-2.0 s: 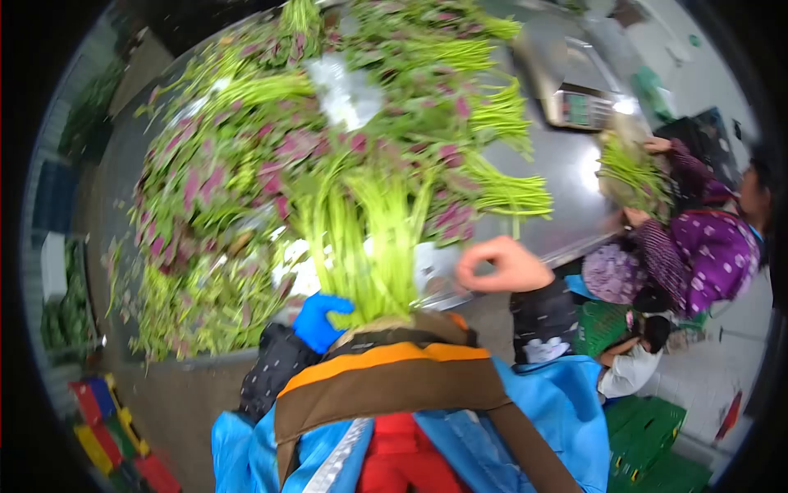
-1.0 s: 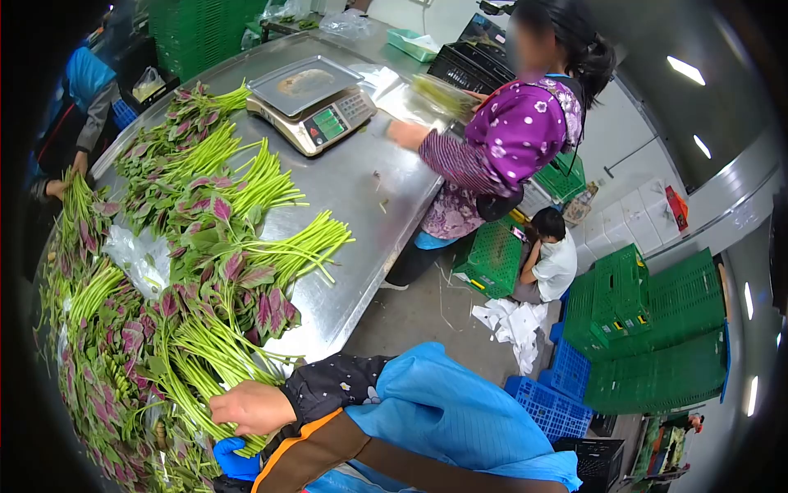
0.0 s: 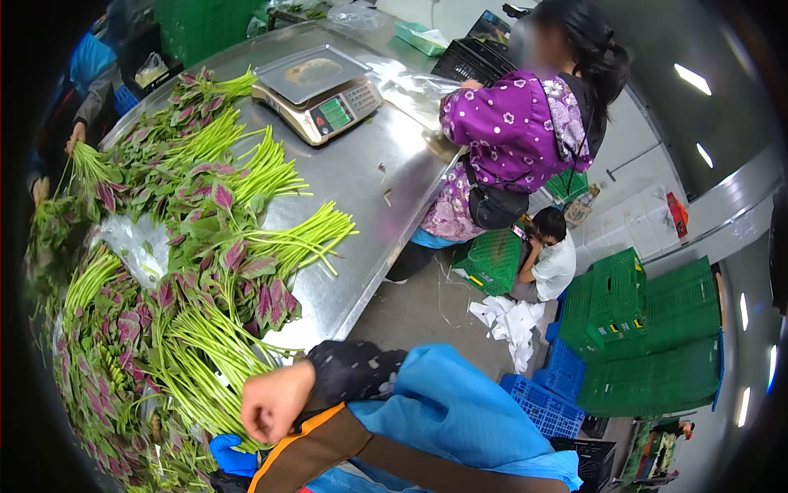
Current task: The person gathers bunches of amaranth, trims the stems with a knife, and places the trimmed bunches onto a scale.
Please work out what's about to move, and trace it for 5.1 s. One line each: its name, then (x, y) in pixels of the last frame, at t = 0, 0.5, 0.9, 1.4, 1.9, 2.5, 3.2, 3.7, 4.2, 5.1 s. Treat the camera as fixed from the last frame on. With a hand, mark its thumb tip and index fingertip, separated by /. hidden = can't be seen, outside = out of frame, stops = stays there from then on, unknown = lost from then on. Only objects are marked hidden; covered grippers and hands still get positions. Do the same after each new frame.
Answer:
amaranth bunch: (212, 355) (214, 360) (211, 365) (208, 358) (214, 364) (221, 354) (203, 350) (158, 346) (185, 376) (192, 381)
left hand: (231, 434)/(235, 424) (255, 439)/(250, 432) (252, 437)/(248, 430) (246, 437)/(242, 432) (228, 437)/(229, 435) (231, 411)/(228, 393) (248, 405)/(236, 390) (181, 454)/(171, 433) (234, 422)/(218, 399) (254, 424)/(233, 398)
right hand: (283, 441)/(273, 439) (289, 360)/(281, 351) (231, 407)/(214, 394) (248, 432)/(238, 433) (283, 332)/(278, 322) (258, 390)/(239, 377) (246, 385)/(236, 376) (247, 344)/(236, 326) (227, 413)/(220, 399) (185, 376)/(176, 361)

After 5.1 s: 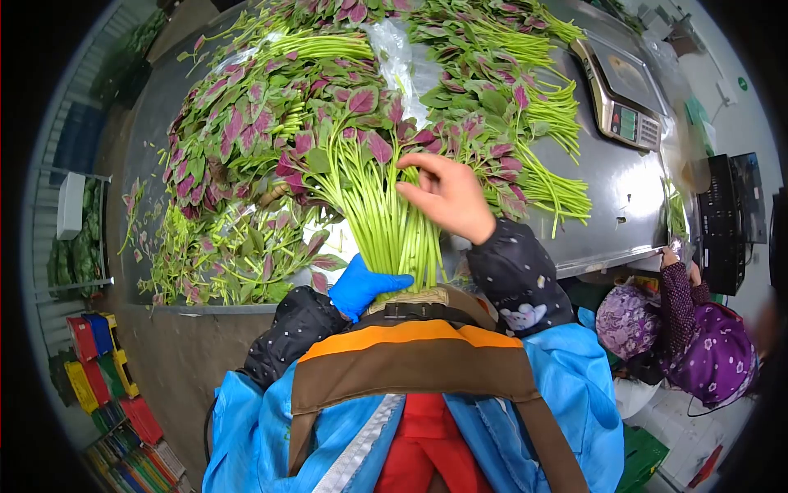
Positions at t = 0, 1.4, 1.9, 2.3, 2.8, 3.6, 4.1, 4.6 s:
amaranth bunch: (388, 197) (385, 200) (377, 183) (391, 194) (398, 189) (391, 169) (354, 228) (360, 226)
left hand: (409, 282)/(408, 244) (399, 286)/(404, 248) (401, 283)/(407, 250) (400, 286)/(406, 251) (417, 277)/(421, 243) (424, 287)/(425, 253) (329, 234)/(334, 215) (318, 234)/(341, 217)
right hand: (407, 189)/(408, 170) (409, 230)/(400, 208) (370, 239)/(369, 238) (488, 258)/(483, 248) (411, 238)/(399, 230) (389, 272)/(383, 238) (460, 170)/(434, 153) (468, 175)/(445, 157)

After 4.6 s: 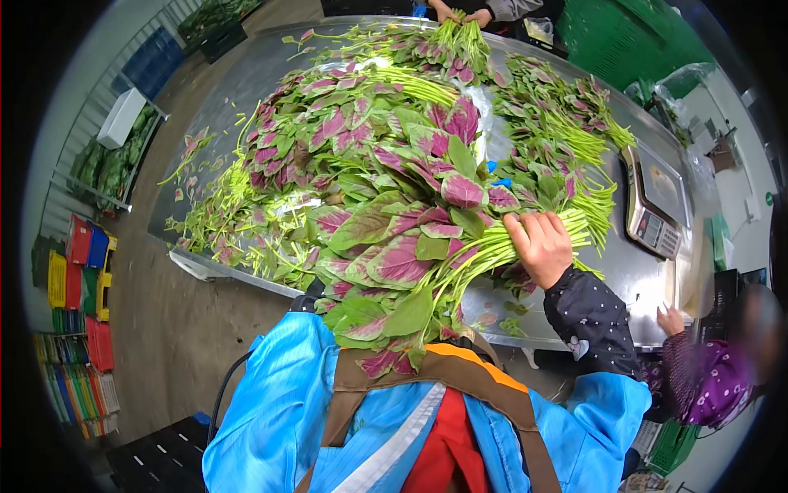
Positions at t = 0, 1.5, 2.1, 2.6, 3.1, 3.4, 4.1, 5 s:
amaranth bunch: (431, 246) (481, 224) (550, 190) (525, 229) (561, 225) (560, 224) (572, 228) (572, 228)
left hand: (402, 238)/(418, 234) (469, 313)/(471, 295) (498, 290)/(500, 252) (411, 295)/(414, 292) (433, 304)/(437, 297) (427, 305)/(429, 298) (282, 245)/(275, 233) (303, 217)/(290, 197)
right hand: (524, 234)/(514, 215) (470, 269)/(466, 252) (563, 205)/(549, 196) (531, 285)/(527, 258) (570, 263)/(565, 254) (571, 262)/(573, 254) (503, 159)/(504, 148) (410, 95)/(406, 81)

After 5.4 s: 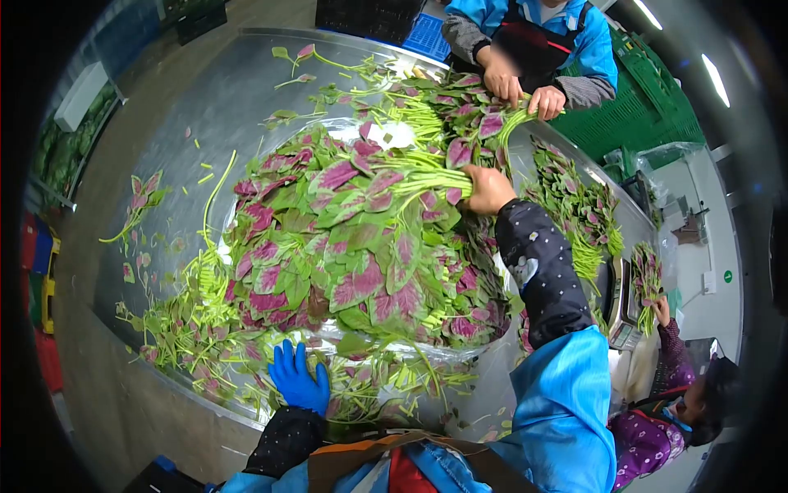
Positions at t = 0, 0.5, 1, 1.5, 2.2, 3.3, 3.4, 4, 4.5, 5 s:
amaranth bunch: (394, 191) (398, 137) (298, 260) (181, 309) (176, 321) (186, 363) (152, 325) (178, 295) (172, 338) (176, 343)
knife with wooden handle: hidden hidden hidden hidden hidden hidden hidden (342, 344) (274, 356) (249, 331)
left hand: (318, 368)/(299, 346) (321, 372)/(301, 351) (343, 440)/(314, 389) (196, 395)/(212, 390) (169, 427)/(164, 404) (165, 396)/(173, 373) (134, 356)/(137, 329) (185, 332)/(186, 320) (216, 343)/(214, 331) (221, 338)/(221, 331)
right hand: (463, 200)/(459, 176) (499, 226)/(502, 197) (340, 418)/(339, 378) (172, 367)/(185, 341) (186, 404)/(185, 394) (198, 382)/(191, 342) (316, 389)/(319, 364) (357, 365)/(354, 356) (270, 398)/(278, 387) (238, 357)/(250, 353)

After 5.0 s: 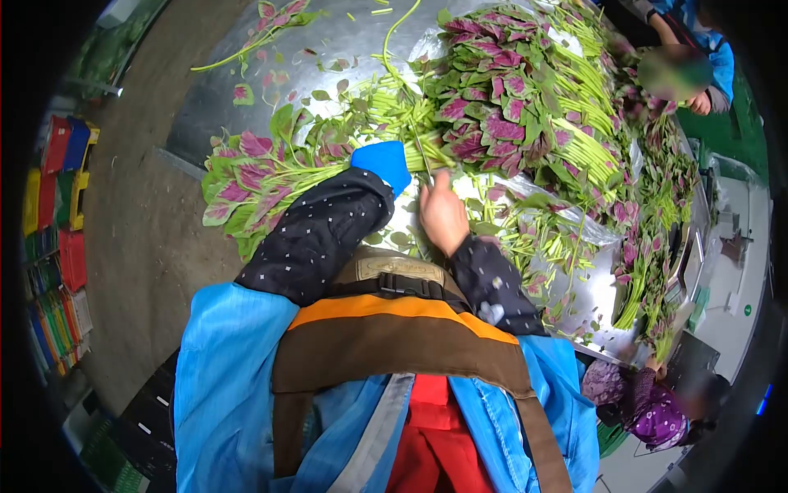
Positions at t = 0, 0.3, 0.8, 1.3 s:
amaranth bunch: (289, 182) (288, 180) (307, 130) (316, 219)
knife with wooden handle: (425, 166) (439, 197) (514, 206) (491, 156)
left hand: (399, 166)/(394, 160) (394, 159)/(388, 151) (360, 64)/(372, 37) (393, 155)/(423, 108)
right hand: (424, 188)/(439, 185) (442, 224)/(454, 218) (502, 238)/(512, 226) (492, 187)/(505, 167)

